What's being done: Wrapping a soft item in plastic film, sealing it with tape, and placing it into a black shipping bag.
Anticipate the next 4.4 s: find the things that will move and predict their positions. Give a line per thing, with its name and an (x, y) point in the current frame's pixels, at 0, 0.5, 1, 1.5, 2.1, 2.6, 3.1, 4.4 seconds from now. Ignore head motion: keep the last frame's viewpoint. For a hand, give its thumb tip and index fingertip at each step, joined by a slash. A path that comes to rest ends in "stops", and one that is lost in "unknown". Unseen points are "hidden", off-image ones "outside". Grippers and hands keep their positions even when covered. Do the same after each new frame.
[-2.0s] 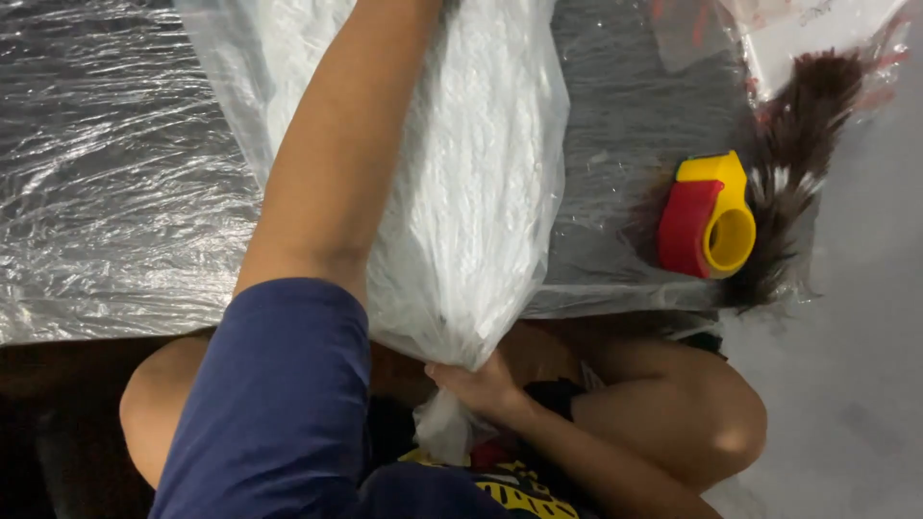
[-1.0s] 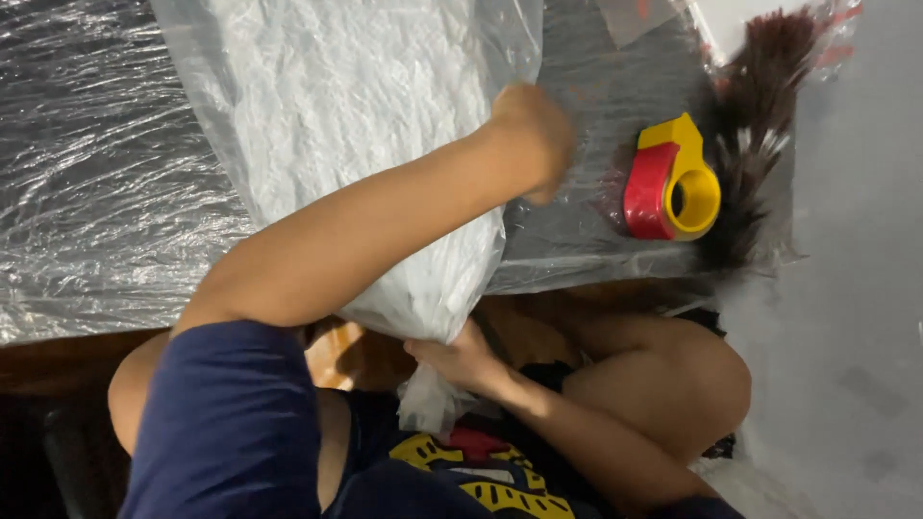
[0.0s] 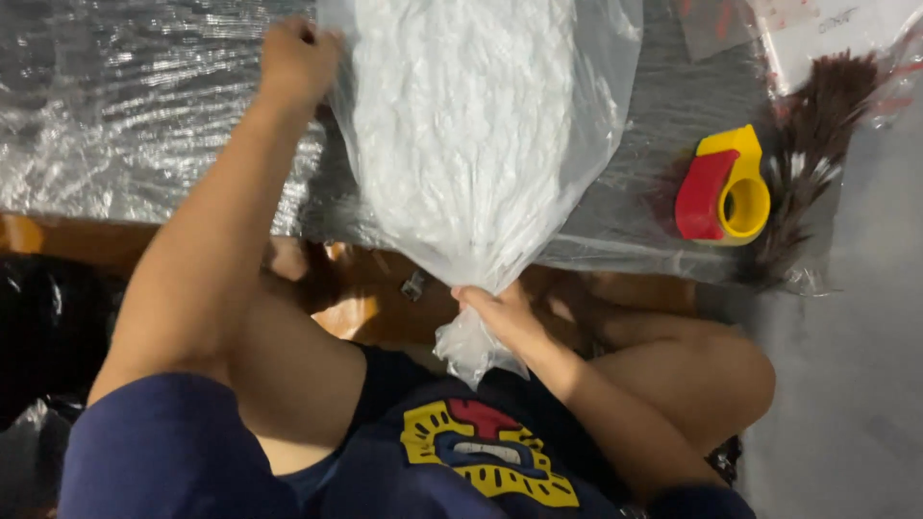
clear plastic bag with white soft item: (464, 87) (468, 76) (469, 73) (475, 87) (477, 80) (478, 83) (482, 86) (485, 94)
left hand: (329, 37)/(324, 43) (482, 78)/(419, 7) (487, 79)/(419, 3) (493, 77)/(423, 6) (494, 78)/(422, 0) (494, 79)/(423, 1) (485, 65)/outside (483, 125)/(454, 62)

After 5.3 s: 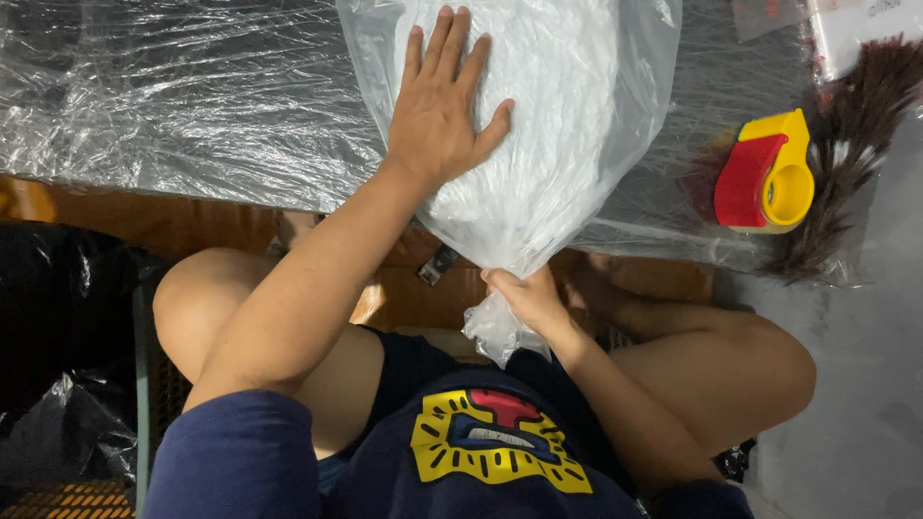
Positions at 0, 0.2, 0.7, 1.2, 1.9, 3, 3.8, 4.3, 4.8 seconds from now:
left hand: (509, 101)/(481, 34) (509, 102)/(482, 36) (506, 104)/(480, 36) (506, 98)/(483, 34) (504, 100)/(481, 34) (503, 99)/(481, 33) (502, 99)/(480, 33) (502, 100)/(478, 33) (583, 114)/(549, 30)
right hand: (492, 276)/(494, 260) (492, 276)/(492, 264) (495, 278)/(498, 266) (494, 284)/(498, 265) (492, 290)/(495, 267) (494, 290)/(488, 289) (493, 281)/(500, 263) (493, 284)/(494, 267) (490, 281)/(486, 275)

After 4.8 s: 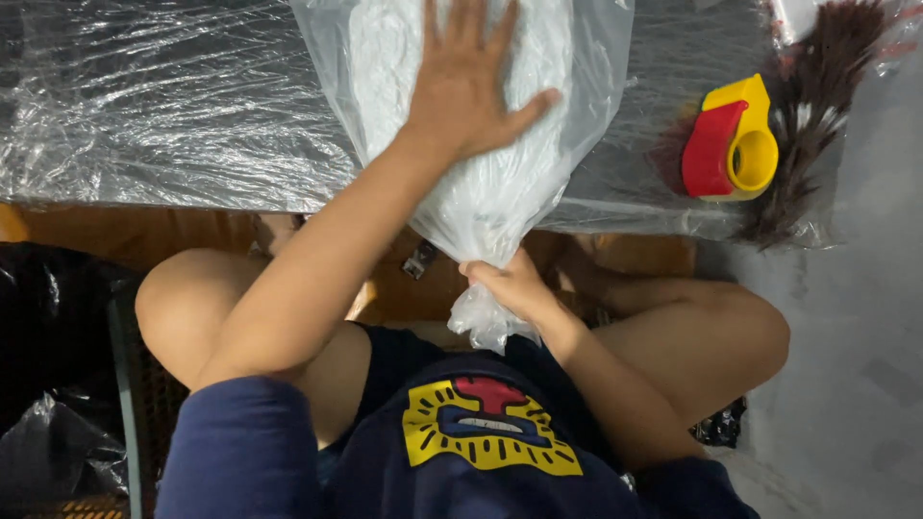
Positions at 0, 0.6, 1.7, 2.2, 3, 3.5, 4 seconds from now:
clear plastic bag with white soft item: (469, 65) (474, 59) (462, 33) (459, 50) (443, 7) outside (455, 5)
left hand: (550, 91)/(509, 3) (568, 98)/outside unknown
right hand: (472, 269)/(469, 263) (480, 269)/(477, 254) (455, 286)/(456, 266) (451, 297)/(448, 276) (453, 281)/(453, 250) (448, 256)/(464, 243) (470, 244)/(484, 223)

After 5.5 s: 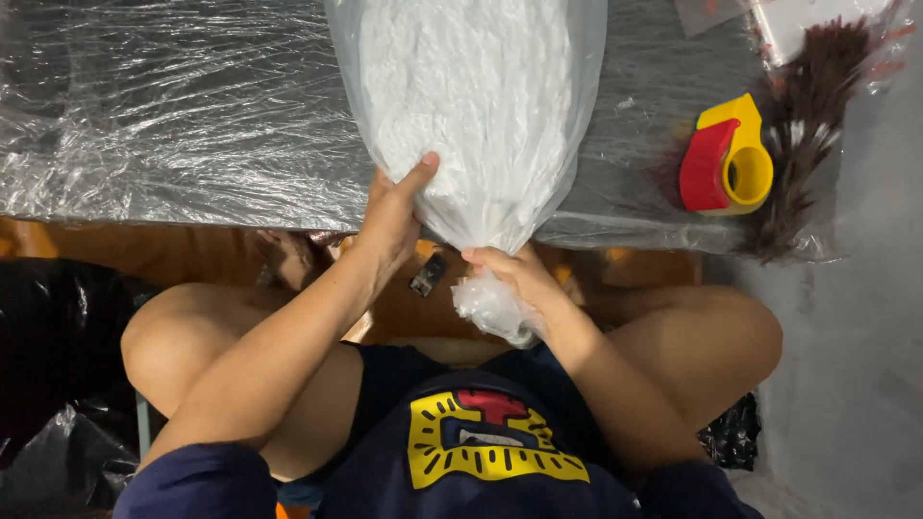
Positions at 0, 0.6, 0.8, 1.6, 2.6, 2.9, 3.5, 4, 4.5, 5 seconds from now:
clear plastic bag with white soft item: (469, 79) (469, 70) (468, 67) (465, 65) (468, 81) (465, 88) (466, 99) (474, 100) (464, 89) (464, 92)
vacuum hose with white nozzle: (522, 334) (520, 335) (522, 337) (520, 336) (518, 329) (514, 325) (510, 332) (503, 343) (486, 321) (485, 320)
left hand: (441, 154)/(413, 141) (437, 153)/(412, 141) (437, 152)/(408, 143) (436, 151)/(406, 144) (516, 174)/(497, 104) (520, 170)/(497, 95) (468, 320)/(458, 292) (538, 324)/(510, 316) (507, 309)/(499, 318) (509, 309)/(497, 314)
right hand: (464, 255)/(474, 250) (454, 252)/(467, 251) (463, 253)/(475, 253) (463, 253)/(472, 252) (477, 250)/(473, 245) (474, 248)/(471, 243) (464, 247)/(471, 247) (463, 237)/(462, 253) (469, 202)/(456, 208) (470, 195)/(457, 200)

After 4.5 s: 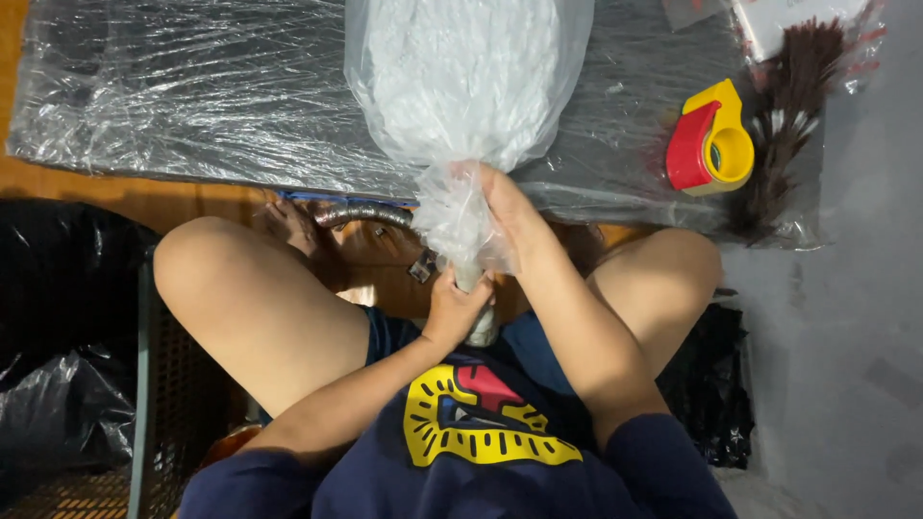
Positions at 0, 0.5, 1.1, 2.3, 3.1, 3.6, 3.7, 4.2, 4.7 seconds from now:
left hand: (495, 278)/(486, 287) (496, 279)/(484, 284) (494, 287)/(488, 282) (499, 281)/(492, 286) (507, 283)/(493, 272) (479, 256)/(428, 216) (491, 250)/(408, 184) (485, 237)/(470, 241) (511, 90)/(489, 26)
right hand: (463, 170)/(451, 178) (464, 163)/(452, 170) (446, 188)/(446, 199) (477, 150)/(463, 158) (465, 161)/(458, 158) (463, 160)/(459, 164) (457, 160)/(455, 166) (458, 161)/(464, 175) (456, 165)/(455, 171)

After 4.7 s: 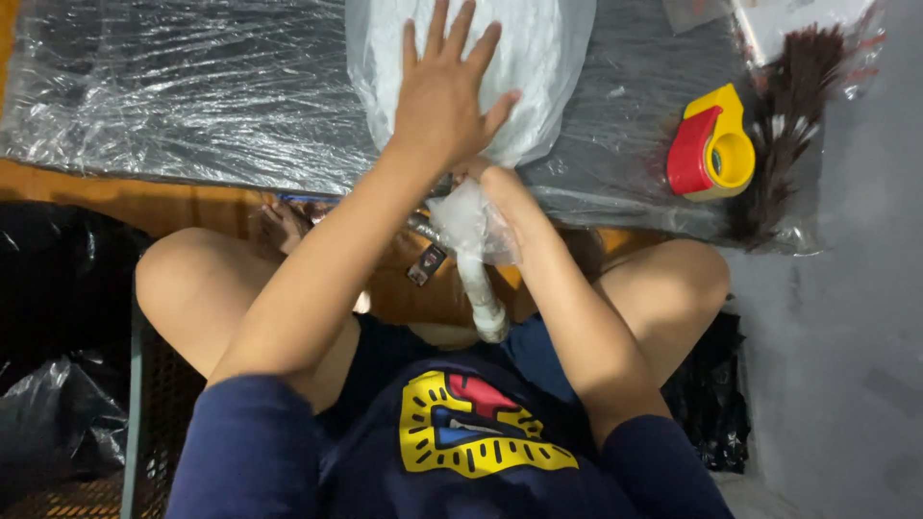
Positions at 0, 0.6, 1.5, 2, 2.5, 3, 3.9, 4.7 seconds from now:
clear plastic bag with white soft item: (469, 65) (471, 68) (471, 63) (472, 65) (470, 64) (475, 52) (476, 42) (506, 23)
vacuum hose with white nozzle: (479, 291) (485, 294) (482, 294) (482, 293) (482, 294) (487, 298) (474, 291) (412, 279)
left hand: (513, 91)/(492, 24) (521, 107)/(499, 30) (524, 106)/(501, 31) (525, 107)/(503, 33) (522, 107)/(500, 31) (421, 214)/(407, 216) (502, 265)/(472, 251) (444, 271)/(436, 281)
right hand: (456, 166)/(455, 173) (466, 190)/(452, 194) (460, 188)/(456, 203) (461, 189)/(458, 202) (458, 186)/(454, 202) (456, 179)/(459, 187) (472, 136)/(470, 154) (510, 169)/(537, 137)

